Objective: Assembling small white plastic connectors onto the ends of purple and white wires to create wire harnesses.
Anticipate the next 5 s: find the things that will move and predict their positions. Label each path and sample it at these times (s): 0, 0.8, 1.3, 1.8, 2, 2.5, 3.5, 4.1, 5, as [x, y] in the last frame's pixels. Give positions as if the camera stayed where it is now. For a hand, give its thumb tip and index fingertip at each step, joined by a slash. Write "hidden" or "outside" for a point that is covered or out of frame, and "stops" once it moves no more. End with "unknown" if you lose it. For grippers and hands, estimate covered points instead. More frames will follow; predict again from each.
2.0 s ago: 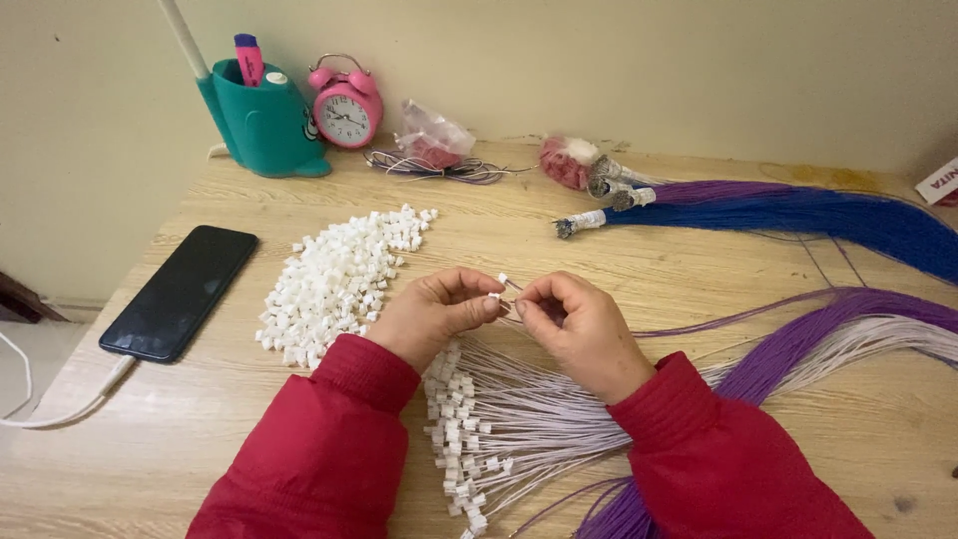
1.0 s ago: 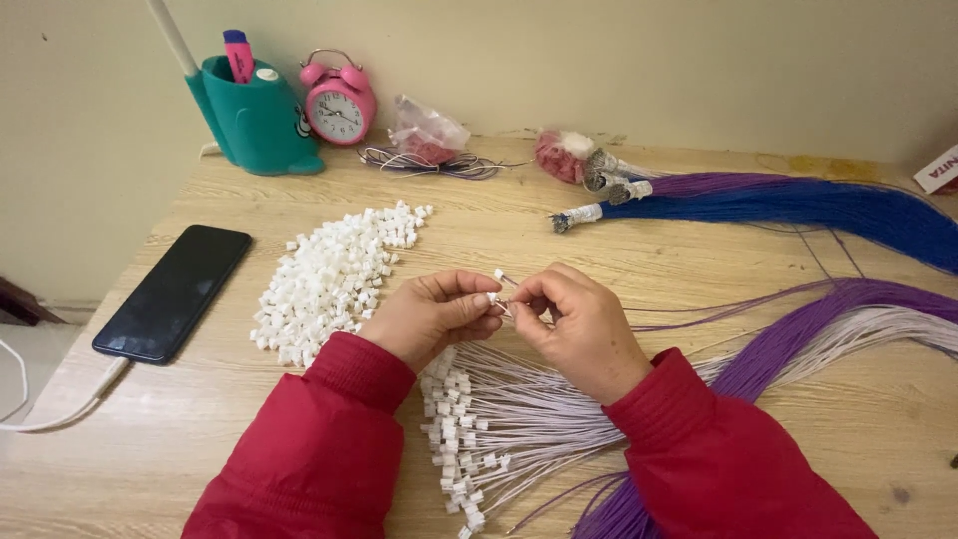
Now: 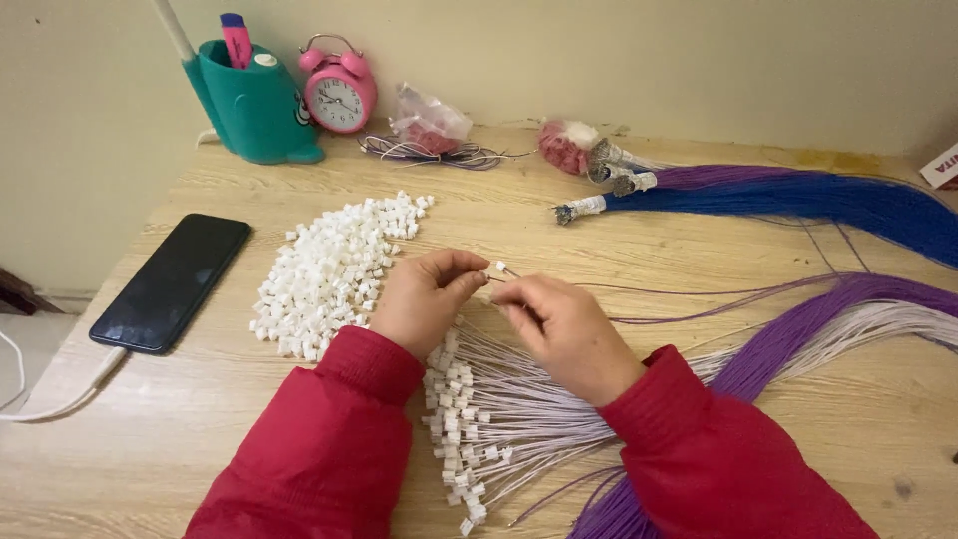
small bunch of white wires with connectors: [491, 287] [507, 297] [504, 298] [496, 312] [502, 333] [521, 339] [509, 336] [503, 327] [498, 329]
single purple wire: [570, 481] [570, 481] [570, 481] [570, 481] [570, 481] [564, 496] [532, 299] [523, 307] [523, 307]
left hand: [479, 278]/[484, 262] [444, 290]/[468, 283] [448, 286]/[463, 269] [476, 287]/[485, 275] [478, 303]/[487, 291] [478, 298]/[476, 296] [471, 296]/[478, 292] [469, 310]/[477, 290] [476, 300]/[481, 293]
right hand: [510, 308]/[493, 302] [509, 349]/[522, 348] [502, 354]/[517, 353] [509, 335]/[526, 331] [520, 355]/[531, 346] [544, 519]/[555, 505] [512, 302]/[507, 299] [500, 310]/[499, 305] [496, 309]/[500, 306]

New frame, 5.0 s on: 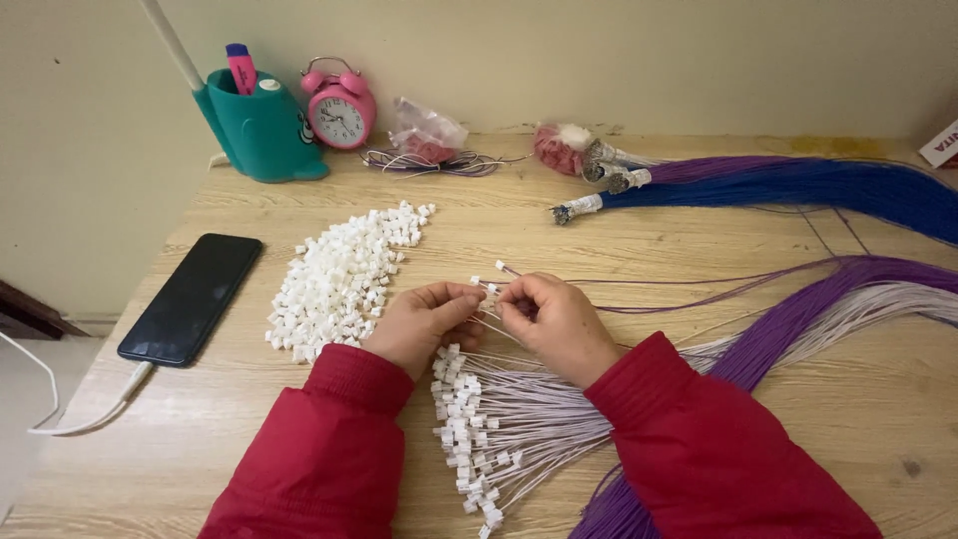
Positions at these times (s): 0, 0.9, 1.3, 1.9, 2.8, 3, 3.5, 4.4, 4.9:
small bunch of white wires with connectors: [501, 329] [503, 327] [499, 323] [499, 326] [496, 328] [496, 329] [521, 329] [533, 336] [533, 336]
single purple wire: [524, 307] [527, 305] [528, 301] [524, 306] [519, 310] [518, 311] [528, 285] [604, 341] [604, 341]
small bunch of purple wires: hidden hidden hidden hidden hidden hidden hidden [647, 466] [665, 452]
right hand: [498, 310]/[502, 306] [502, 311]/[506, 307] [501, 303]/[507, 302] [501, 306]/[506, 308] [497, 309]/[504, 313] [497, 308]/[502, 314] [542, 283]/[533, 273] [644, 507]/[613, 466] [653, 453]/[650, 451]

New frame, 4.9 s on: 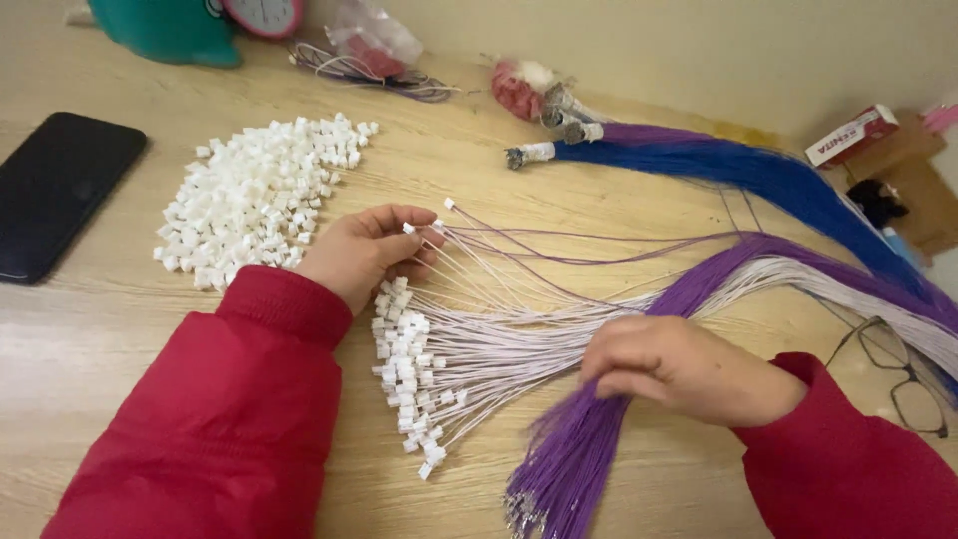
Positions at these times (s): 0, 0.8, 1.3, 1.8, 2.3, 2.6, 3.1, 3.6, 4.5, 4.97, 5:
small bunch of white wires with connectors: [479, 277] [461, 269] [467, 272] [459, 277] [466, 268] [465, 273] stops
small bunch of purple wires: [602, 389] [473, 235] [473, 220] [476, 228] [485, 219] [486, 221] [481, 229] stops
left hand: [421, 242]/[431, 219] [409, 189]/[429, 201] [423, 225]/[427, 220] [431, 231]/[428, 233] [420, 223]/[425, 214] [418, 232]/[422, 222] [418, 242]/[424, 225] [420, 237]/[424, 227] stops
right hand: [591, 390]/[588, 389] [481, 244]/[476, 256] [476, 228]/[465, 240] [449, 245]/[446, 233] [461, 229]/[457, 227] [454, 226]/[454, 227] [450, 236]/[448, 235] stops

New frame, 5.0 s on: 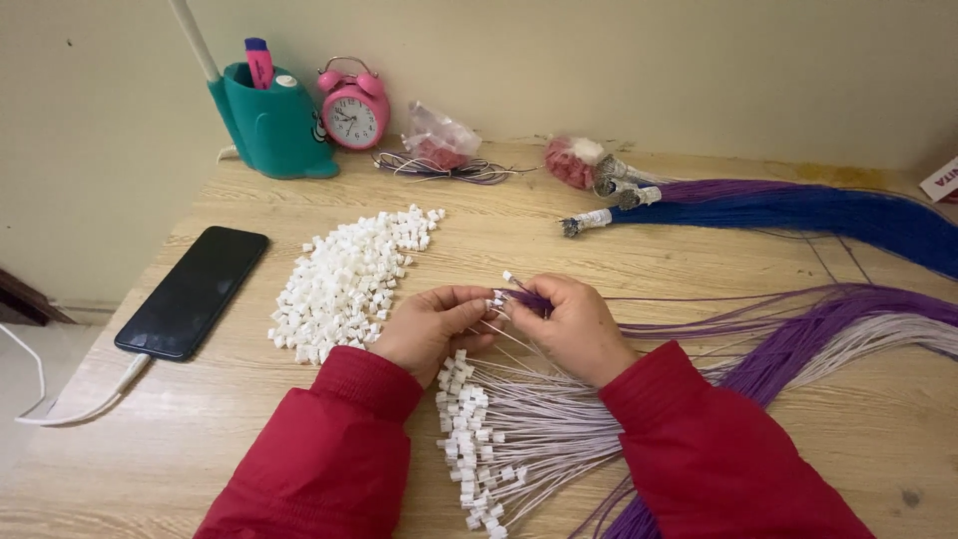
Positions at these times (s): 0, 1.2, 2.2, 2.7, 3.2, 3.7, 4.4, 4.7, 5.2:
small bunch of purple wires: [534, 301] [535, 301] [533, 304] [531, 306] [530, 308] [530, 307] [552, 263] [521, 289] [523, 298]
right hand: [508, 310]/[516, 307] [508, 309]/[517, 307] [508, 310]/[515, 309] [505, 311]/[506, 307] [507, 314]/[504, 306] [506, 312]/[505, 305] [532, 265]/[524, 282] [516, 297]/[510, 306] [510, 312]/[506, 309]

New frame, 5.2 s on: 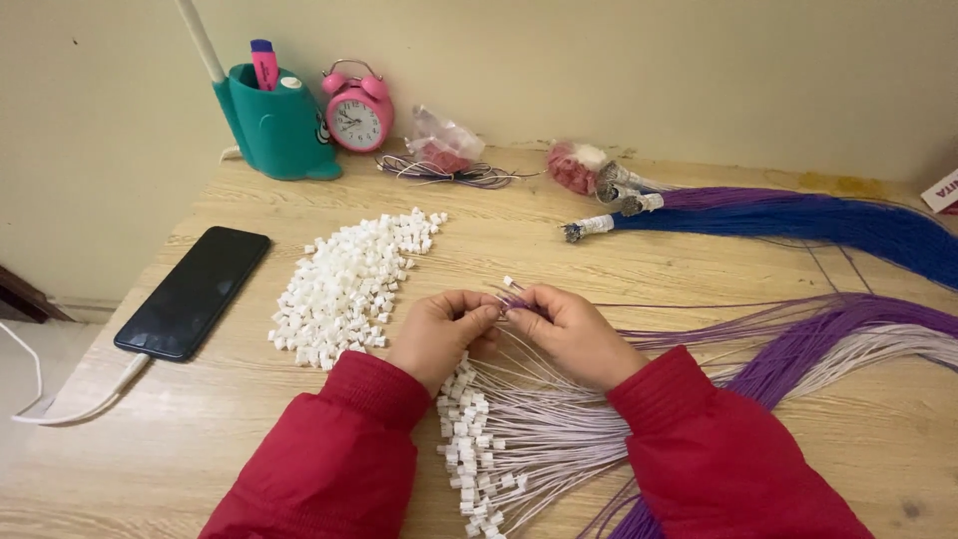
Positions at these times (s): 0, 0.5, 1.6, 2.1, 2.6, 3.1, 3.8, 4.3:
right hand: [511, 317]/[507, 313] [513, 315]/[509, 308] [507, 319]/[516, 313] [507, 321]/[512, 312] [514, 314]/[507, 307] [514, 307]/[507, 303] [516, 298]/[513, 305] [510, 306]/[511, 301]

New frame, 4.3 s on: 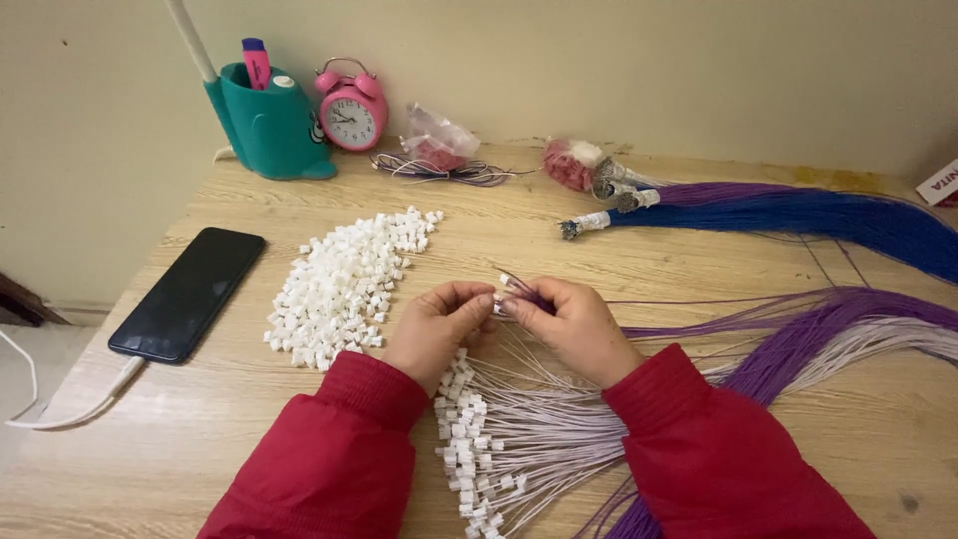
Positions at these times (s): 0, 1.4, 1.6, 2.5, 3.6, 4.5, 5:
right hand: [507, 305]/[509, 300] [506, 319]/[507, 320] [510, 315]/[512, 308] [508, 312]/[515, 306] [508, 312]/[516, 308] [509, 311]/[515, 312] [519, 296]/[511, 297]

